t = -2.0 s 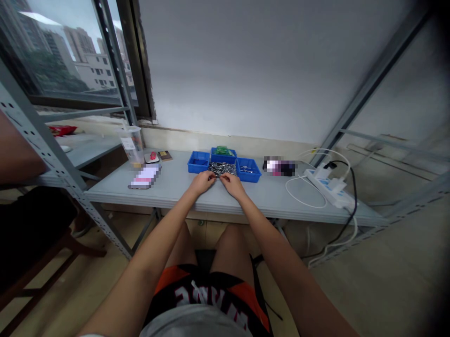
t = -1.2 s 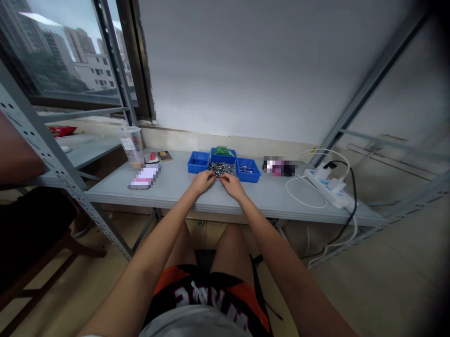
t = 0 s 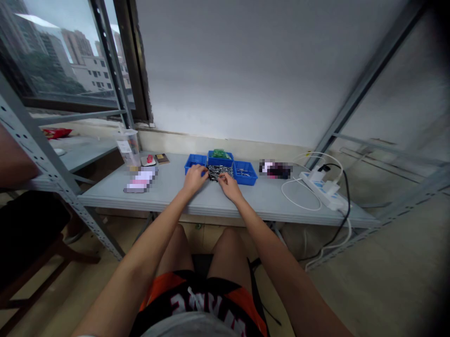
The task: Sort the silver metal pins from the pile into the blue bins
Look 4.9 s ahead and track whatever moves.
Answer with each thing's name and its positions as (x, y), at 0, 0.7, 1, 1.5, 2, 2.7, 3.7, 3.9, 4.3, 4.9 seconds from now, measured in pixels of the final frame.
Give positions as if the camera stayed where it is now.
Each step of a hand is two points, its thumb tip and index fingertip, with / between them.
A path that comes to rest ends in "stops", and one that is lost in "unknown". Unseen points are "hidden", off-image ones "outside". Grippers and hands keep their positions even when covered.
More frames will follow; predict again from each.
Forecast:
left hand: (207, 171)/(207, 171) (211, 180)/(212, 181) (210, 180)/(212, 181) (209, 179)/(212, 178) (212, 179)/(215, 179) (212, 180)/(213, 181) (215, 178)/(216, 178) (214, 177)/(214, 176) (215, 180)/(215, 180) (214, 181)/(214, 181)

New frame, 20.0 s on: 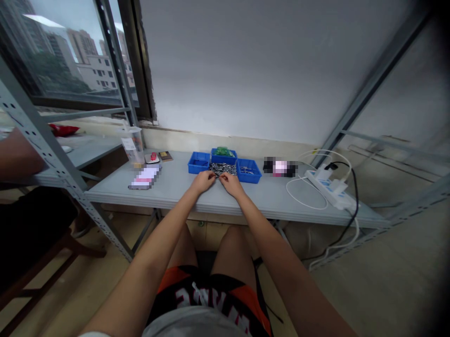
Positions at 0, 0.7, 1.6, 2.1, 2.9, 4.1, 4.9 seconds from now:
left hand: (215, 178)/(217, 178) (214, 178)/(216, 177) (215, 176)/(217, 176) (216, 180)/(217, 179) (209, 164)/(209, 163) (210, 178)/(210, 178) (215, 177)/(216, 177)

